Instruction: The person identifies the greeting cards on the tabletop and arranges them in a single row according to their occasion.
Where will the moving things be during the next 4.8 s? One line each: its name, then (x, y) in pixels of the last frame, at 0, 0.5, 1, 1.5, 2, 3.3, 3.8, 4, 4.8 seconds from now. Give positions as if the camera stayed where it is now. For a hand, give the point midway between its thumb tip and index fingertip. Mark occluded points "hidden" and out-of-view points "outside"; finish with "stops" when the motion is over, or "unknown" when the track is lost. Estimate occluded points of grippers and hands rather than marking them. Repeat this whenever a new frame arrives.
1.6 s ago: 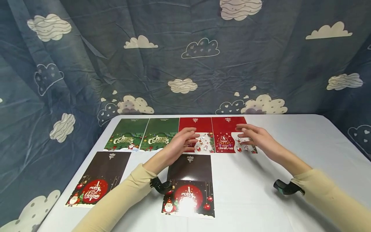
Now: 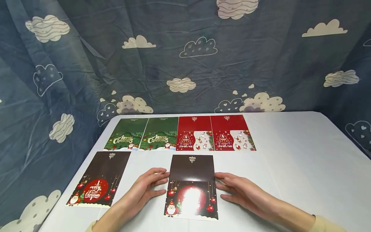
dark brown Christmas card: (191, 184) (196, 184) (205, 176) (216, 169) (230, 160) (263, 136) (268, 132) (270, 131) (272, 131)
left hand: (171, 172) (173, 172) (181, 163) (193, 158) (208, 152) (241, 127) (248, 120) (249, 119) (253, 119)
right hand: (224, 176) (226, 176) (235, 169) (246, 161) (261, 152) (291, 126) (295, 120) stops

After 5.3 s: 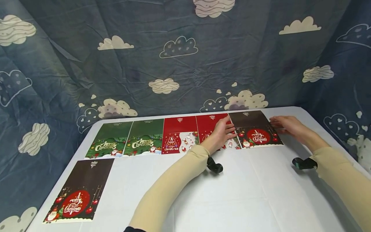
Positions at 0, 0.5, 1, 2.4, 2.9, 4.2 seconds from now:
left hand: (235, 116) (235, 117) (234, 118) (198, 131) (173, 142) (72, 165)
right hand: (275, 117) (275, 118) (274, 113) (225, 127) (202, 143) (140, 184)

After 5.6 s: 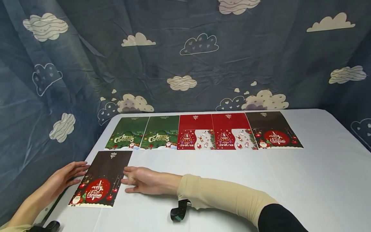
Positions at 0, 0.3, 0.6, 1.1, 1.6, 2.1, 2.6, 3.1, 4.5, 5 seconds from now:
dark brown Christmas card: (103, 177) (102, 179) (102, 180) (102, 183) (104, 181) (111, 176) (119, 170) (135, 162) (191, 145) (207, 141)
left hand: (90, 162) (89, 162) (84, 161) (82, 163) (81, 165) (83, 160) (92, 154) (108, 148) (166, 132) (182, 127)
right hand: (133, 175) (133, 175) (133, 175) (132, 176) (134, 177) (142, 170) (152, 163) (168, 154) (220, 137) (236, 135)

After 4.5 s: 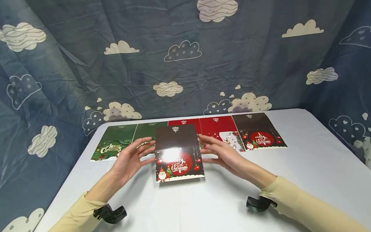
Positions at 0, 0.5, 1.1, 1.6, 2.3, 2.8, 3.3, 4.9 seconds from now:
dark brown Christmas card: (178, 151) (193, 146) (212, 144) (228, 144) (248, 142) (263, 142) (275, 142) (298, 130)
left hand: (153, 138) (169, 133) (188, 133) (205, 133) (224, 130) (239, 129) (251, 127) (274, 113)
right hand: (207, 141) (222, 138) (240, 137) (257, 135) (278, 132) (292, 131) (304, 130) unknown

